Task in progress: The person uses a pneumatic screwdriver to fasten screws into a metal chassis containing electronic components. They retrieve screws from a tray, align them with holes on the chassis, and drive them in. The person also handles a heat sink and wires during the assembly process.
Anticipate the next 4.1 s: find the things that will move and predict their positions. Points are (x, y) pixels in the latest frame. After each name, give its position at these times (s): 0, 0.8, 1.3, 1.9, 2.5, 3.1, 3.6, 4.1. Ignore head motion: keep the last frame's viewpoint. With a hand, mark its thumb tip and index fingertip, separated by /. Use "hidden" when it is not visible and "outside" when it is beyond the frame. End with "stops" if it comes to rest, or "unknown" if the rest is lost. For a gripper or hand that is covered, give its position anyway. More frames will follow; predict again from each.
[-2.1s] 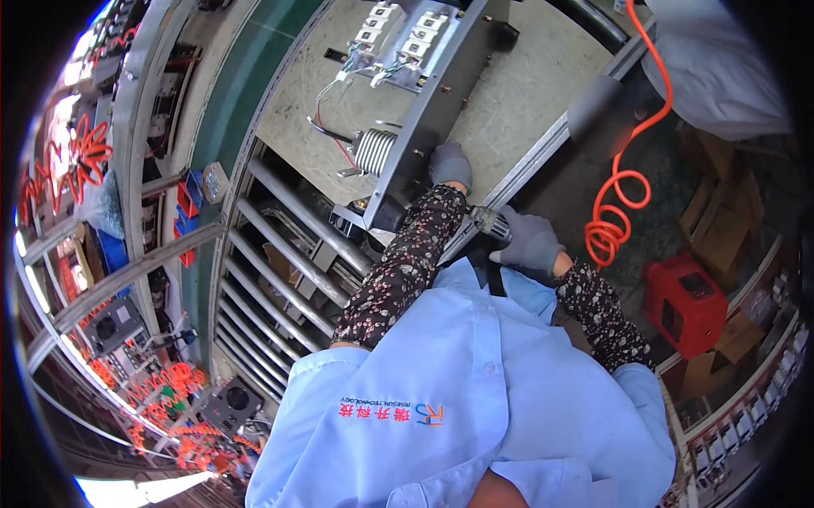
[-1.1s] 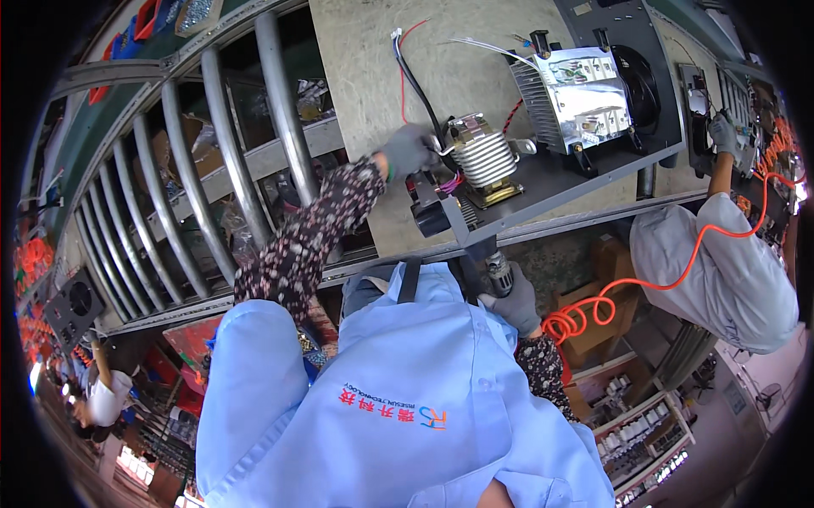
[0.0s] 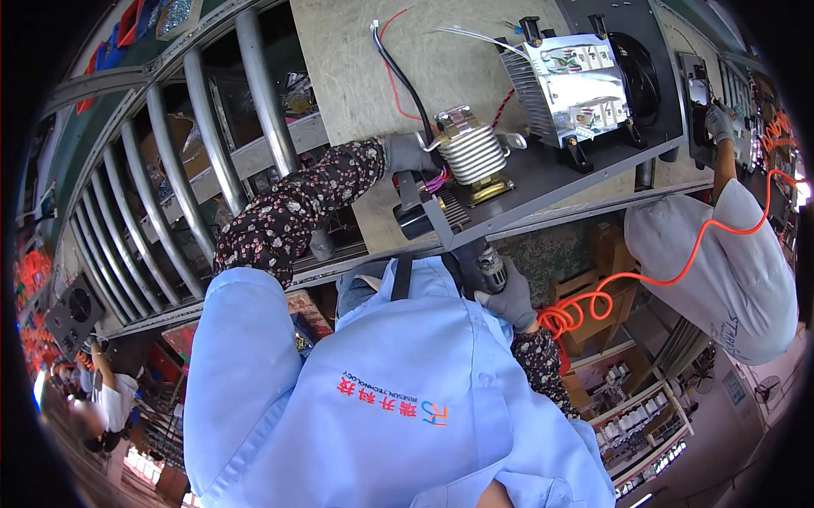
pneumatic screwdriver: (491, 268) (488, 268) (487, 266) (520, 254) hidden hidden hidden hidden
left hand: (438, 169)/(438, 164) (433, 169)/(437, 160) (431, 169)/(435, 164) (434, 167)/(433, 161) (350, 63)/(349, 64) outside outside outside
right hand: (474, 294)/(494, 261) (473, 297)/(486, 260) (472, 298)/(485, 259) (516, 261)/(524, 242) (530, 191)/(517, 169) (711, 119)/(705, 116) (708, 123)/(701, 124) (711, 148)/(705, 146)

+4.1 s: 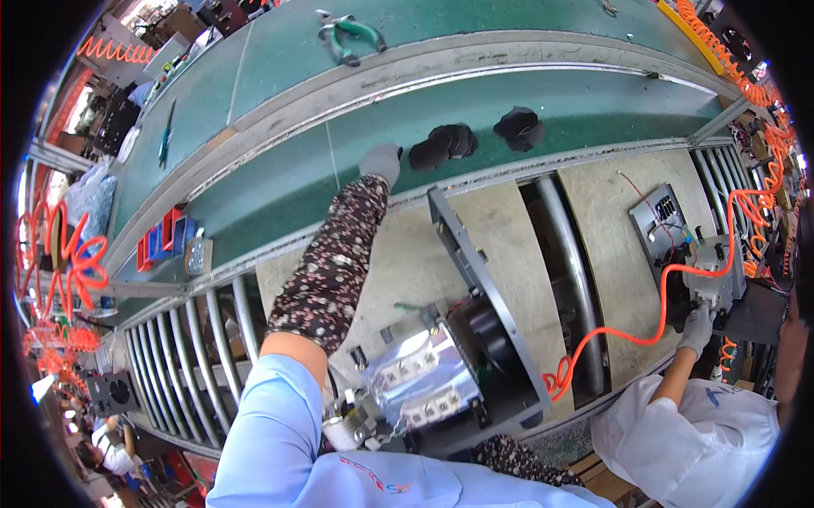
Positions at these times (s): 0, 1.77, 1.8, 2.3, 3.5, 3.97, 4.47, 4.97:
silver wound coil with brass base: (346, 429) (394, 416) (393, 416) (388, 423) (383, 424) stops
thin black insulating pad: (399, 152) (371, 464) (371, 464) (375, 465) (389, 456) hidden hidden hidden
left hand: (397, 157)/(393, 151) (379, 397)/(380, 398) (378, 398)/(379, 399) (372, 401)/(385, 396) (380, 399)/(381, 403) (376, 399)/(383, 400) (380, 398)/(384, 399) (383, 395)/(386, 393)
right hand: (682, 301)/(676, 301) (382, 465)/(383, 462) (384, 465)/(384, 462) (392, 471)/(382, 465) (395, 460)/(397, 453) (392, 450)/(389, 444) stops

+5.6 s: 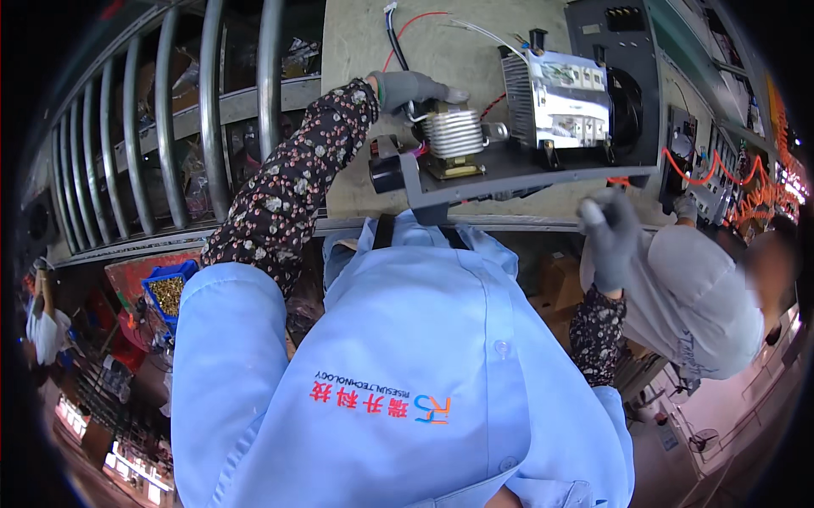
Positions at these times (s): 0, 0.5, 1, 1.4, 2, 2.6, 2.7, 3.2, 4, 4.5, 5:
pneumatic screwdriver: hidden (497, 177) (512, 246) (503, 281) (496, 284) (497, 275) (504, 274) (465, 266) (455, 275) (465, 296) (461, 298)
brass screw: hidden hidden hidden (427, 192) (428, 200) (447, 178) (461, 174) (428, 166) hidden hidden hidden
left hand: (471, 97)/(445, 118) (314, 111)/(314, 112) (432, 178)/(433, 166) (418, 180)/(428, 178) (425, 196)/(432, 191) (441, 188)/(440, 170) (434, 175)/(434, 158) (436, 161)/(432, 153) (435, 65)/(448, 71) (453, 94)/(461, 101) (450, 94)/(455, 97)
right hand: (580, 203)/(584, 194) (509, 183)/(508, 160) (521, 269)/(521, 235) (508, 323)/(493, 288) (504, 324)/(485, 295) (491, 320)/(501, 280) (495, 320)/(504, 281) (452, 307)/(470, 273) (431, 309)/(458, 279) (446, 330)/(460, 297) (438, 324)/(461, 295)

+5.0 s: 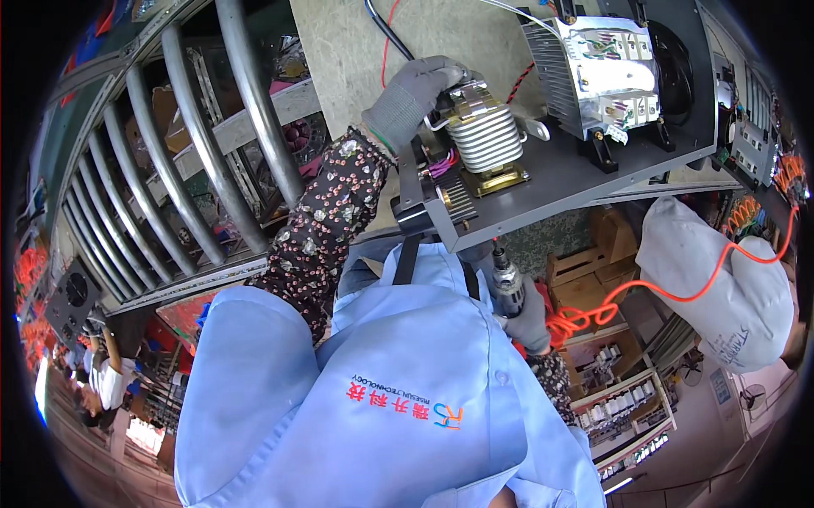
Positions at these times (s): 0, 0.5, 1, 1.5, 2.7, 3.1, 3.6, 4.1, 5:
pneumatic screwdriver: (507, 287) (504, 284) (496, 289) stops
left hand: (454, 74)/(462, 74) (474, 174)/(466, 165) (467, 186)/(461, 178) (469, 182)/(465, 181) (453, 184)/(449, 180) (465, 182)/(456, 176) (458, 196)/(456, 185) (463, 193)/(460, 182) (466, 189)/(461, 179)
right hand: (487, 318)/(509, 282) (484, 322)/(501, 284) (478, 324)/(497, 288) (475, 324)/(494, 289) (477, 331)/(484, 291) stops

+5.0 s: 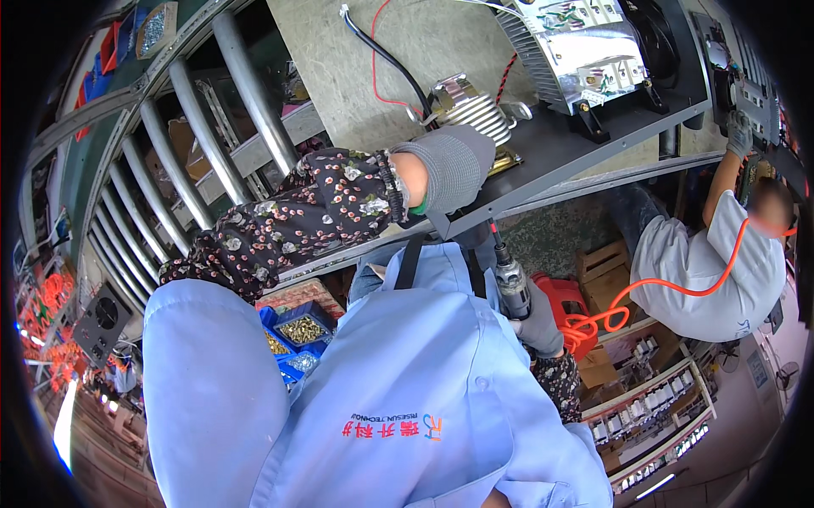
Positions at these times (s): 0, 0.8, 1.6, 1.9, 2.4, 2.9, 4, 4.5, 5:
pneumatic screwdriver: (511, 286) (523, 286) (529, 290) (524, 290) (521, 287) (519, 283) (505, 268) (484, 249) (499, 231)
silver wound coil with brass base: (477, 118) (483, 136) (484, 140) (481, 139) (482, 134) (482, 120) (477, 113) (445, 95) (457, 87)
left hand: (465, 182)/(460, 174) (492, 129)/(466, 81) (497, 104)/(451, 96) (489, 88)/(451, 98) (489, 86)/(451, 93) (470, 162)/(468, 158) (457, 167)/(457, 161) (420, 139)/(420, 131) (472, 113)/(460, 103)
right hand: (496, 325)/(504, 283) (506, 323)/(520, 278) (510, 327)/(525, 284) (505, 324)/(521, 284) (501, 319)/(516, 277) (498, 319)/(514, 275) (483, 304)/(505, 263) (468, 289)/(493, 256) (481, 268)/(508, 240)

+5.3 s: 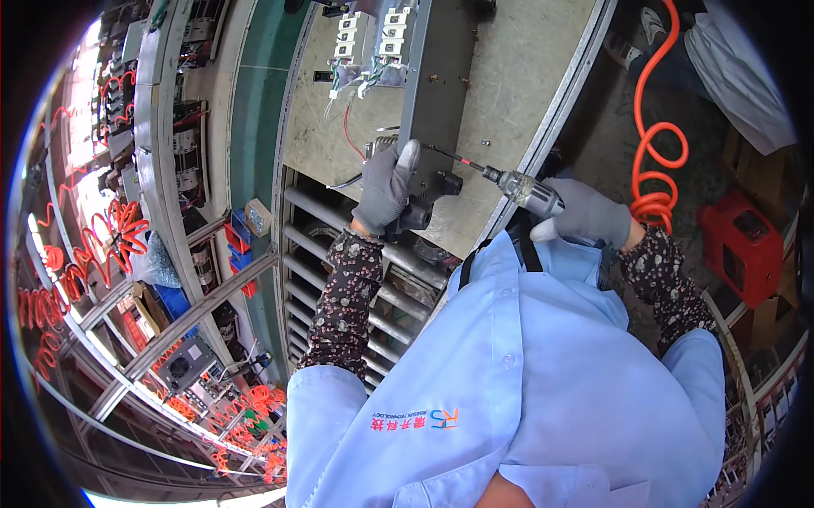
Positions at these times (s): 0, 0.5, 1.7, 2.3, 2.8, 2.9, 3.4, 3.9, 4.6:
pneumatic screwdriver: (529, 193) (526, 187) (555, 191) (544, 185) (548, 188) (551, 187) (538, 181) (536, 184) (547, 190)
brass screw: hidden hidden hidden (461, 133) (465, 149) (461, 156) (447, 141) (447, 148) (461, 160)
left hand: (411, 148)/(416, 151) (405, 148)/(413, 154) (474, 141)/(467, 136) (459, 141)/(464, 135) (460, 150)/(467, 149) (457, 151)/(467, 151) (469, 150)/(461, 148) (480, 160)/(476, 151) (480, 193)/(488, 181)
right hand: (537, 240)/(542, 209) (535, 232)/(545, 193) (561, 227)/(576, 196) (551, 227)/(564, 191) (561, 226)/(570, 185) (565, 223)/(572, 182) (550, 219)/(556, 180) (547, 219)/(553, 181) (558, 227)/(562, 183)

